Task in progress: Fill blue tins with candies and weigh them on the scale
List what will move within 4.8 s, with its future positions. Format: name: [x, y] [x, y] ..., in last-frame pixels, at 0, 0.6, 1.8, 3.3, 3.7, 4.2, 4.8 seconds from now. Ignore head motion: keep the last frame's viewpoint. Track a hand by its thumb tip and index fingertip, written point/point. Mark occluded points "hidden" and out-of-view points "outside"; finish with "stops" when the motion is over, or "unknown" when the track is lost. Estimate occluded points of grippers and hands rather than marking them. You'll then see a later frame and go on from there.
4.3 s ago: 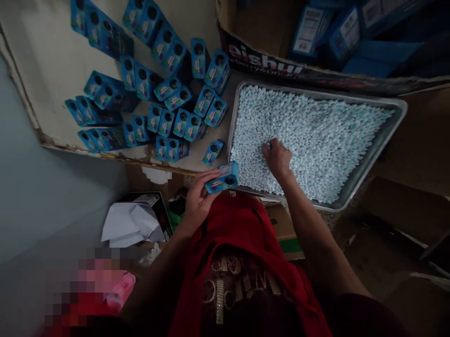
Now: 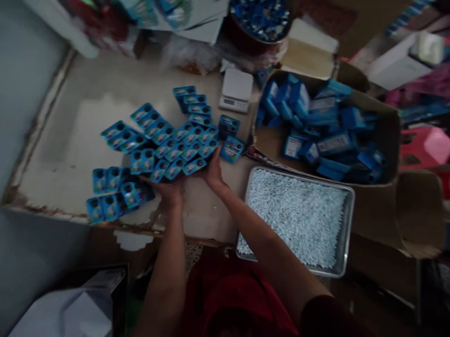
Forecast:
pair of blue candy tins: hidden hidden [282, 127] [245, 214] [248, 205] [267, 211] [283, 212]
left hand: [187, 172]/[138, 171] [255, 113]/[258, 97] [275, 144]/[269, 120] [255, 226]/[239, 210] [251, 218]/[241, 206] [259, 220]/[265, 212] [281, 224]/[279, 209]
right hand: [188, 173]/[218, 147] [277, 213]/[272, 210] [306, 162]/[315, 145] [255, 184]/[245, 184] [266, 197]/[263, 192] [307, 198]/[305, 187] [316, 205]/[296, 203]

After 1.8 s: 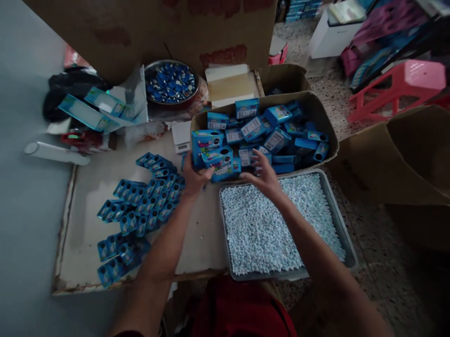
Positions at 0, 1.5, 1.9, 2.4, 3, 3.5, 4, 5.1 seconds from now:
pair of blue candy tins: [213, 152] [218, 235] [224, 225] [246, 223] [265, 218] [257, 234] [256, 226] [269, 209]
left hand: [213, 167]/[200, 152] [230, 244]/[214, 234] [230, 236]/[217, 229] [243, 234]/[242, 225] [268, 230]/[261, 216] [265, 240]/[254, 224] [263, 234]/[256, 216] [263, 216]/[265, 204]
right hand: [239, 172]/[249, 152] [225, 202]/[219, 205] [245, 208]/[243, 204] [283, 194]/[282, 183] [286, 199]/[273, 204] [294, 214]/[278, 215] [284, 224]/[268, 228] [285, 208]/[275, 202]

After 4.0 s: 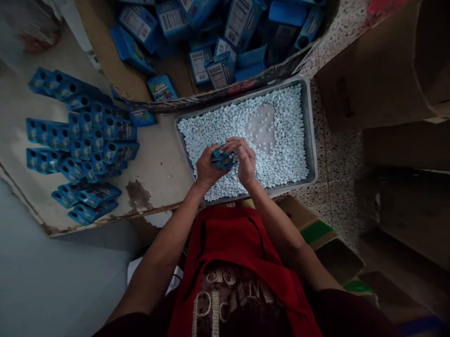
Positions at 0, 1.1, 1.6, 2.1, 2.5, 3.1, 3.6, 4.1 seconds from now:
pair of blue candy tins: [223, 158] [241, 138] [220, 159] [216, 153] [207, 146] [227, 125] [219, 151] [221, 159]
left hand: [231, 165]/[222, 147] [232, 147]/[235, 134] [228, 168]/[219, 147] [225, 163]/[215, 141] [215, 159]/[206, 139] [226, 139]/[221, 123] [232, 165]/[222, 143] [225, 168]/[221, 149]
right hand: [241, 145]/[228, 153] [255, 135]/[247, 130] [268, 129]/[252, 134] [246, 128]/[231, 136] [246, 135]/[236, 140] [236, 116]/[236, 117] [271, 124]/[256, 129] [232, 130]/[222, 145]

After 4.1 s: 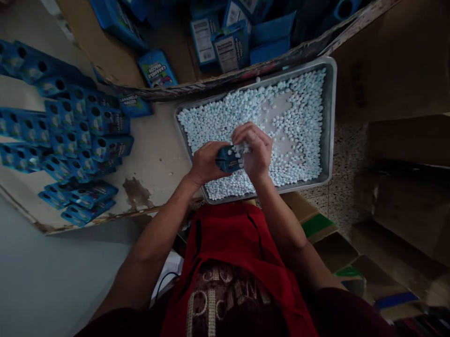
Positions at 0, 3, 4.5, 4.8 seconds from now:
pair of blue candy tins: [229, 158] [137, 144] stops
blue candy tin: hidden [194, 144] [218, 134] [202, 126]
blue candy tin: hidden [249, 138] [231, 136] [207, 137]
left hand: [232, 167]/[228, 146] [184, 138]/[187, 136] [236, 148]/[213, 131] [210, 147]/[196, 128]
right hand: [251, 130]/[235, 145] [253, 145]/[265, 135] [229, 154]/[232, 145] [267, 154]/[271, 143]

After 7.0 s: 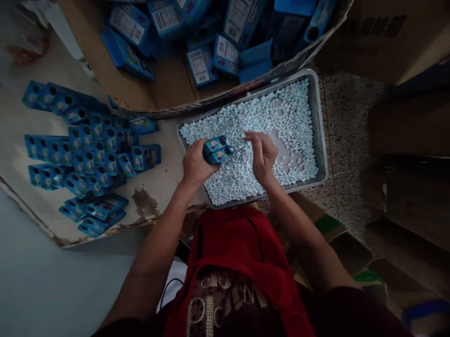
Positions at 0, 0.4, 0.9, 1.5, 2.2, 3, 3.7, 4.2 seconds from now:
blue candy tin: [215, 145] [204, 148] [215, 137] [240, 142] [227, 152] [232, 150] [222, 153] [218, 156]
blue candy tin: [219, 155] [206, 157] [219, 146] [243, 154] [230, 162] [234, 160] [227, 164] [222, 168]
left hand: [216, 162]/[210, 143] [206, 165]/[195, 153] [214, 155]/[211, 137] [243, 160]/[238, 137] [235, 162]/[224, 145] [224, 167]/[225, 152] [228, 168]/[221, 150] [228, 176]/[214, 152]
right hand: [249, 134]/[235, 135] [231, 142]/[228, 132] [265, 128]/[269, 114] [269, 123]/[257, 127] [254, 145]/[233, 146] [238, 147]/[236, 144] [261, 153]/[262, 152] [260, 159]/[259, 154]

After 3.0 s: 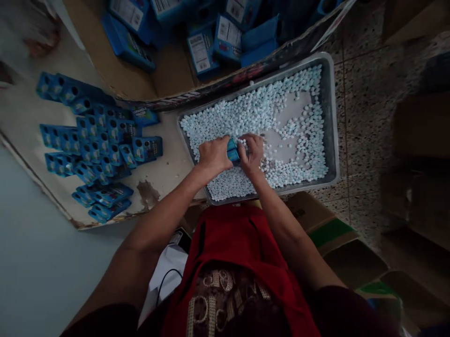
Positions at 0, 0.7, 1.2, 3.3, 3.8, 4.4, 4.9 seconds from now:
blue candy tin: [233, 144] [222, 147] [218, 150] [120, 185] [120, 177] stops
blue candy tin: [234, 155] [227, 158] [222, 162] [133, 182] [133, 174] stops
blue candy tin: hidden hidden hidden [216, 37] [226, 35] [260, 126] [246, 140]
blue candy tin: hidden hidden hidden [199, 49] [199, 49] [194, 16] [187, 129]
left hand: [224, 162]/[226, 146] [228, 163]/[221, 144] [226, 172]/[213, 145] [148, 169]/[121, 175] [151, 81]/[138, 71] [208, 37]/[189, 17] [201, 137]/[187, 131]
right hand: [238, 141]/[238, 138] [262, 148]/[264, 148] [262, 154]/[262, 149] [238, 25]/[245, 22] [215, 34]/[223, 40] [273, 141]/[276, 128] [241, 158]/[254, 146]

